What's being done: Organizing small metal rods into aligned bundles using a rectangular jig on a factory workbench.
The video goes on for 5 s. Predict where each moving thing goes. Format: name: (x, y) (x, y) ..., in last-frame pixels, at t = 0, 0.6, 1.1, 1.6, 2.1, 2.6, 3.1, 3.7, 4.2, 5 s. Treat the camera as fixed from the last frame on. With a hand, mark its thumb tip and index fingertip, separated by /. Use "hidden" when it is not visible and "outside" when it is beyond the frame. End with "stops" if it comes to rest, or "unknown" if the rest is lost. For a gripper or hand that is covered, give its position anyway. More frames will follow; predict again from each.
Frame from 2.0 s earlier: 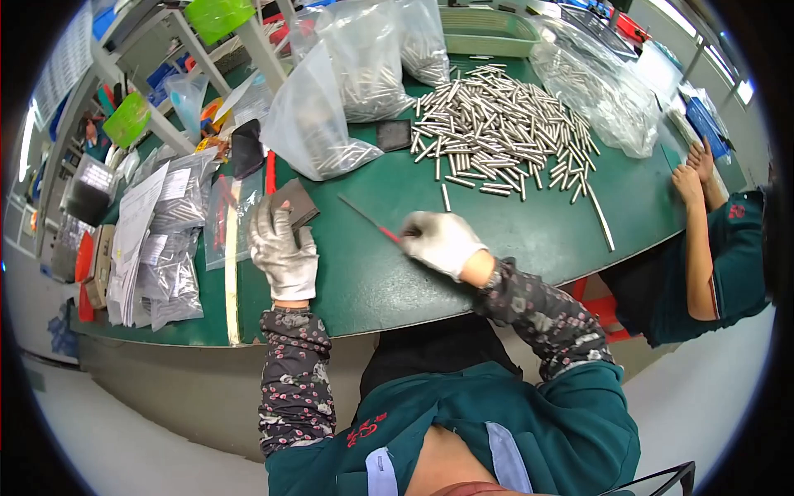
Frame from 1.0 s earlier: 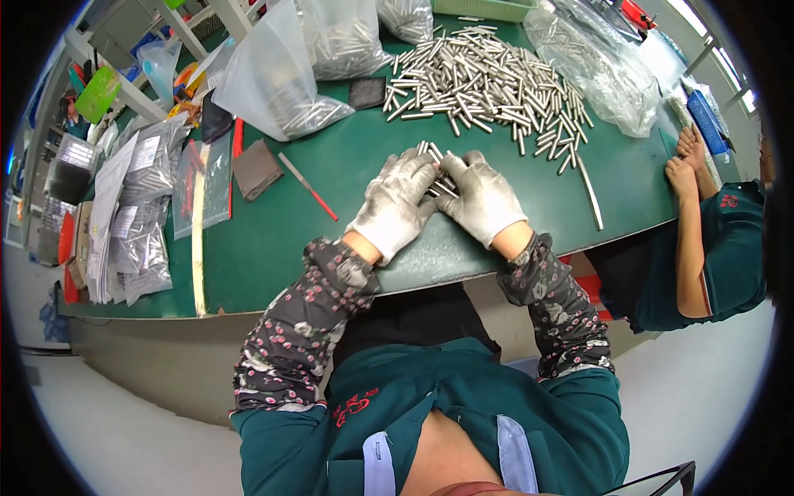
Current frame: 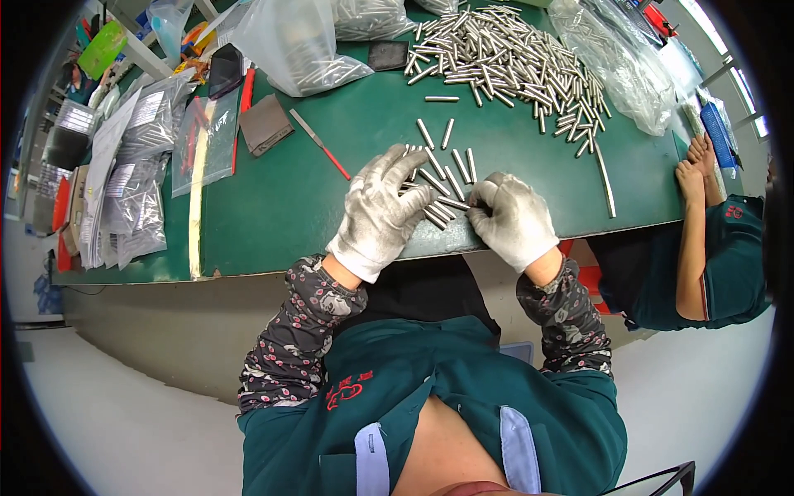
bunch of short metal rods: (434, 206) (433, 207) (426, 211) (417, 221) (417, 228) stops
short metal rod: hidden hidden hidden hidden hidden hidden hidden (443, 179) (454, 185) (466, 194)
left hand: (416, 213)/(424, 195) (416, 212)/(424, 191) (391, 204)/(398, 187) (358, 219)/(372, 204) (408, 255)/(402, 202) (390, 209)/(392, 185) (400, 187)/(402, 176) (436, 180)/(435, 161) (441, 185)/(442, 167) (458, 194)/(458, 181)
right hand: (477, 210)/(477, 203) (459, 208)/(462, 205) (465, 213)/(448, 207) (424, 238)/(428, 207) (435, 262)/(429, 205) (452, 192)/(457, 176) (448, 156)/(456, 157) (456, 186)/(458, 181) (469, 197)/(467, 184) (489, 161)/(488, 148)

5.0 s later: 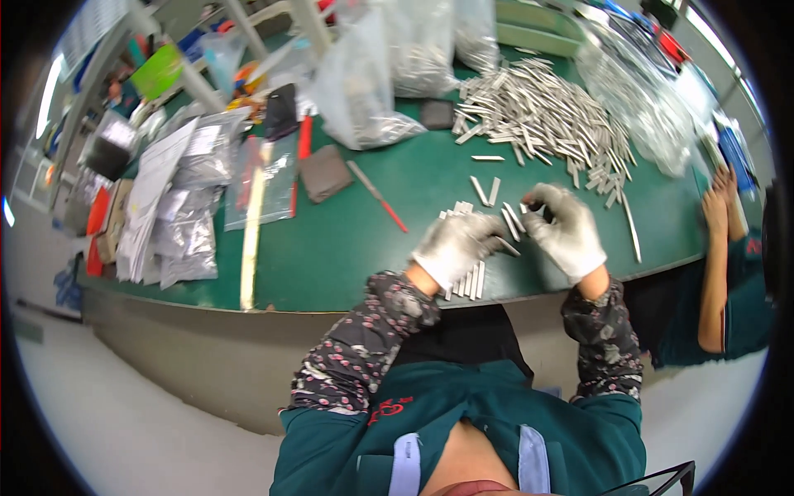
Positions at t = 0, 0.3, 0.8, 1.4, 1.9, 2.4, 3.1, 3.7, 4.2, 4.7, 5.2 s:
gray-brown sanding block: (325, 174) (325, 174) (314, 186) (545, 244) (516, 247) (515, 244) (521, 240) (559, 233) (565, 238) stops
short metal rod: (506, 246) (505, 245) (504, 244) (502, 244) hidden hidden hidden (497, 247) (523, 254) (552, 285) (521, 288)
left hand: (498, 245)/(499, 234) (505, 234)/(510, 195) (469, 249)/(475, 217) (491, 242)/(492, 228) (489, 238)/(491, 228) (489, 238)/(489, 226) (485, 243)/(489, 231) (487, 244)/(485, 232) (513, 245)/(515, 234) (552, 298)/(555, 290) (525, 299)/(527, 298)
right hand: (528, 216)/(527, 203) (368, 203)/(365, 171) (320, 205)/(318, 169) (538, 267)/(554, 221) (511, 280)/(508, 235) (507, 273)/(507, 229) (513, 270)/(513, 225) (545, 256)/(558, 218) (526, 276)/(538, 268) (550, 312)/(557, 301) (575, 274)/(590, 251)

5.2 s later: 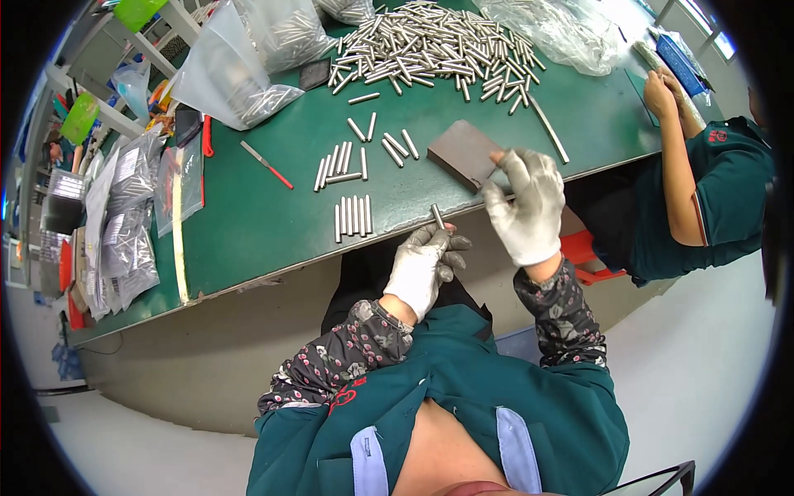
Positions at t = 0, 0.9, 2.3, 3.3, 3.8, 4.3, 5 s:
gray-brown sanding block: (465, 154) (477, 198) (449, 218) (443, 224) (477, 195) (473, 197) (518, 183)
short metal rod: (438, 218) (439, 219) hidden hidden (435, 219) (432, 220) (444, 198)
left hand: (444, 230)/(449, 229) (453, 234)/(460, 226) (437, 227)/(444, 225) (440, 230)/(446, 229) (441, 235)/(448, 221) (437, 230)/(443, 232) (431, 195)/(431, 186)
right hand: (488, 187)/(497, 158) (469, 215)/(471, 178) (437, 243)/(438, 205) (437, 245)/(439, 212) (464, 205)/(473, 172) (462, 218)/(461, 184) (511, 204)/(521, 162)

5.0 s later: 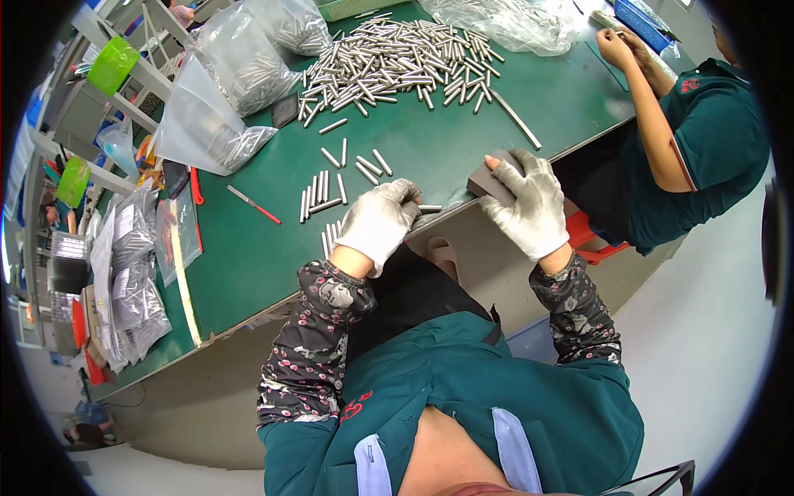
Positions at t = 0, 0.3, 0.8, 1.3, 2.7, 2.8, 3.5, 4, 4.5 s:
gray-brown sanding block: (495, 180) (479, 188) (465, 178) (456, 191) (463, 197) (463, 197) (452, 199) stops
right hand: (492, 202)/(494, 159) (478, 215)/(471, 170) (462, 196)/(452, 168) (452, 218)/(436, 186) (466, 232)/(447, 189) (464, 232)/(445, 189) (455, 224)/(439, 193) (457, 225)/(435, 194) (460, 226)/(441, 196)

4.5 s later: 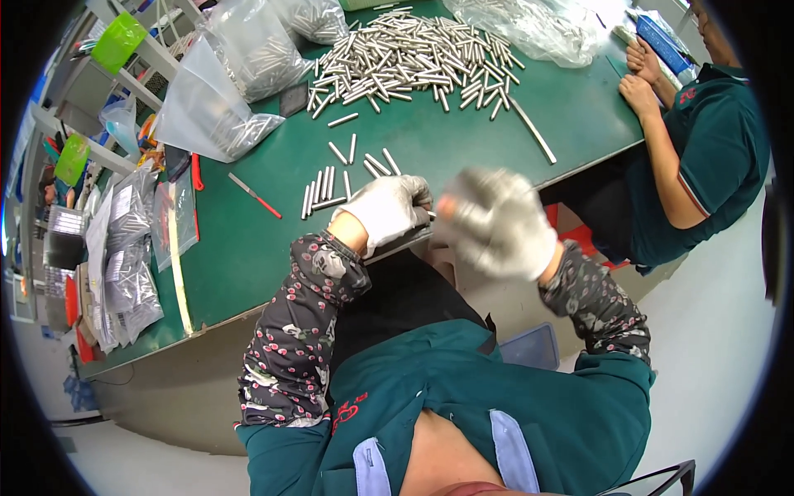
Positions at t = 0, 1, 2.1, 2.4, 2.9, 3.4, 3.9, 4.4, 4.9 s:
gray-brown sanding block: (463, 210) (471, 205) (467, 163) (476, 164) stops
short metal rod: (429, 215) (434, 215) (416, 197) (384, 227) (363, 235) stops
left hand: (420, 216)/(422, 208) (422, 214)/(421, 205) (403, 198)/(407, 188) (374, 200)/(388, 189) (345, 274)/(332, 219) (330, 252)/(315, 217) (178, 193)/(176, 176) (175, 188)/(180, 168) (176, 197)/(172, 181)
right hand: (466, 235)/(450, 202) (470, 238)/(453, 193) (465, 192)/(461, 143) (415, 243)/(404, 215) (393, 259)/(385, 231) (395, 251)/(394, 224) (392, 243)/(401, 218) (409, 242)/(406, 216) (405, 232)/(401, 209)

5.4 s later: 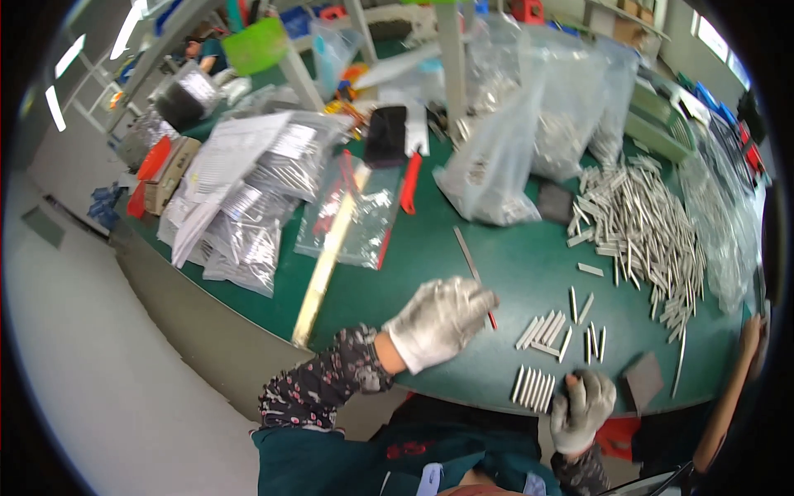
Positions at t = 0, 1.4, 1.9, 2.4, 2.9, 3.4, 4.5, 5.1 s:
bunch of short metal rods: (533, 388) (533, 388) (530, 380) (525, 380) stops
short metal rod: (545, 350) (490, 363) hidden hidden hidden hidden hidden hidden
short metal rod: (564, 345) (560, 375) hidden hidden hidden hidden hidden hidden
left hand: (471, 320)/(489, 299) (466, 359)/(463, 356) (503, 395)/(523, 348) (493, 399)/(523, 352) (482, 386)/(508, 347) (491, 352)/(510, 315) (534, 330)/(544, 297) (529, 324)/(532, 284)
right hand: (559, 396)/(572, 379) (563, 380)/(568, 365) (525, 406)/(547, 352) (520, 400)/(538, 356) (527, 397)/(542, 357) (589, 332)/(598, 321) (567, 326)/(582, 317) (570, 346)/(559, 339)

